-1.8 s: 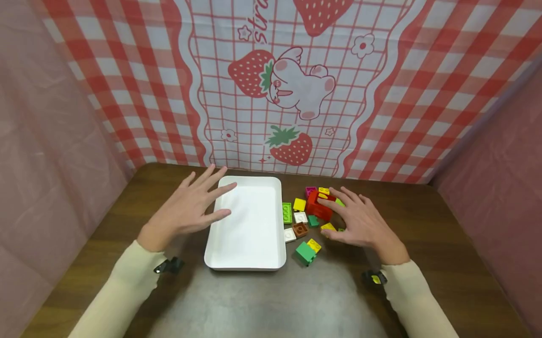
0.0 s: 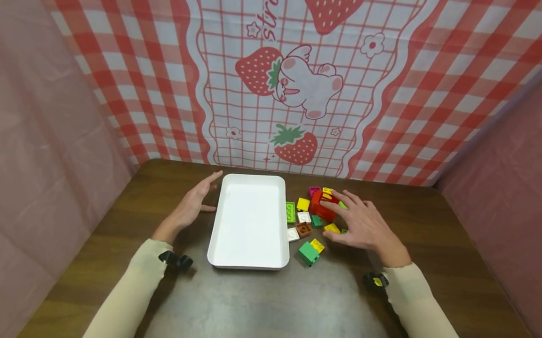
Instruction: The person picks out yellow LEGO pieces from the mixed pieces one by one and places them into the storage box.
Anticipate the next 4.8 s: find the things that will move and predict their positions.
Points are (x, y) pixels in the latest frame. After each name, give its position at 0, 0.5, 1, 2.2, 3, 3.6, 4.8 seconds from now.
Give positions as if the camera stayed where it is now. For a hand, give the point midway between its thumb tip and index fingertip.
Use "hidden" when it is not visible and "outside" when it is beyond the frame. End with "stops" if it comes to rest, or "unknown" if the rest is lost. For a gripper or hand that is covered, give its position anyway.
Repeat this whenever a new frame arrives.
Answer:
left hand: (224, 178) (223, 177) (224, 179) (229, 196) (230, 205) stops
right hand: (328, 218) (328, 217) (329, 217) (329, 216) (329, 215) (334, 213) (349, 216)

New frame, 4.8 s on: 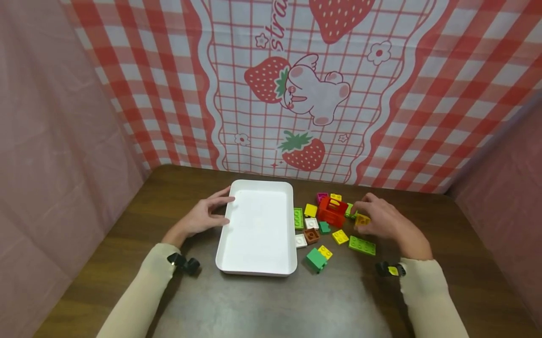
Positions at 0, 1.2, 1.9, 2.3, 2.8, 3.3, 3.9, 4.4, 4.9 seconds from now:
yellow square LEGO piece: (362, 220) (363, 222) (362, 223) (363, 222) (366, 218) (365, 214) (362, 211) (363, 205) (361, 205)
right hand: (357, 222) (358, 230) (359, 231) (360, 228) (362, 224) (361, 218) (356, 217) (356, 210) (355, 210)

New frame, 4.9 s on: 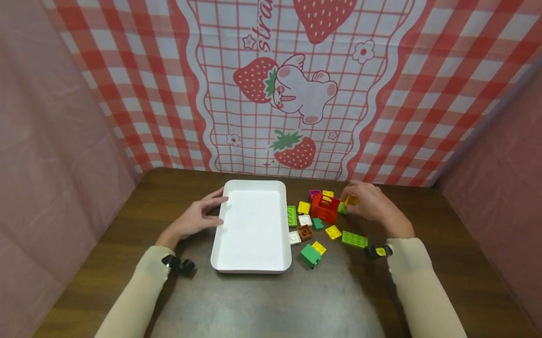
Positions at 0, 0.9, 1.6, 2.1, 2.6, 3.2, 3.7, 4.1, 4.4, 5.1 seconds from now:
yellow square LEGO piece: (351, 200) (343, 193) (332, 189) (322, 187) (312, 184) (303, 183) (296, 183) (288, 181) (283, 181) (272, 184)
right hand: (346, 206) (339, 200) (328, 196) (319, 194) (309, 192) (301, 190) (293, 188) (286, 188) (281, 187) (270, 191)

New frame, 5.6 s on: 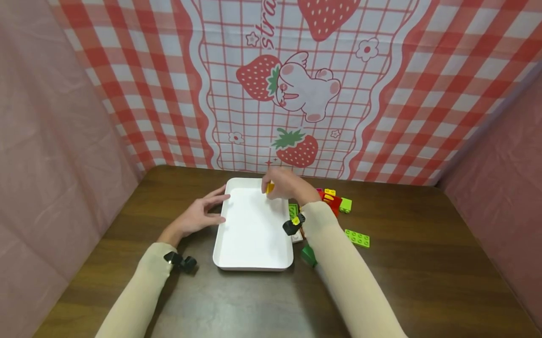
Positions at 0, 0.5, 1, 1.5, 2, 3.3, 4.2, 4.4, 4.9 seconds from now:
yellow square LEGO piece: (270, 189) (267, 196) (266, 201) (266, 203) stops
right hand: (270, 195) (268, 202) (269, 208) (269, 212) (270, 213) (267, 214) (267, 210) (267, 208) (270, 202)

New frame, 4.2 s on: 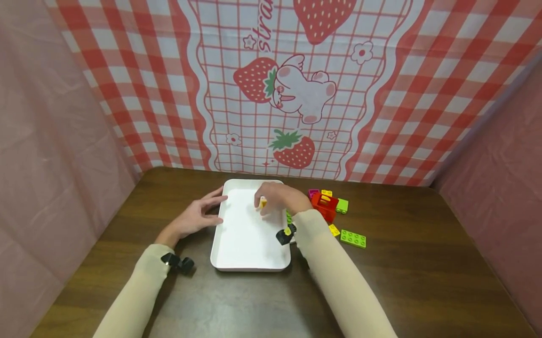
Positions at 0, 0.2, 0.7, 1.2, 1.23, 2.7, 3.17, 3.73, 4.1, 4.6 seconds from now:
right hand: (264, 211) (264, 208) (267, 203) (269, 198) (269, 198) (288, 198) (294, 199) (301, 200) stops

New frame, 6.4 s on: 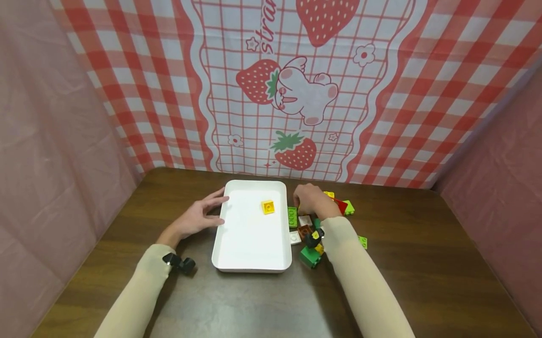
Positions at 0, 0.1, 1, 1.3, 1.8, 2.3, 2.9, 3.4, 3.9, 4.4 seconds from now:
yellow square LEGO piece: (299, 207) (299, 208) (299, 207) (299, 205) (299, 202) (299, 198) (302, 195) (303, 192) (300, 192) (294, 195)
right hand: (303, 211) (302, 211) (303, 211) (302, 210) (302, 206) (302, 202) (305, 199) (306, 195) (302, 196) (298, 198)

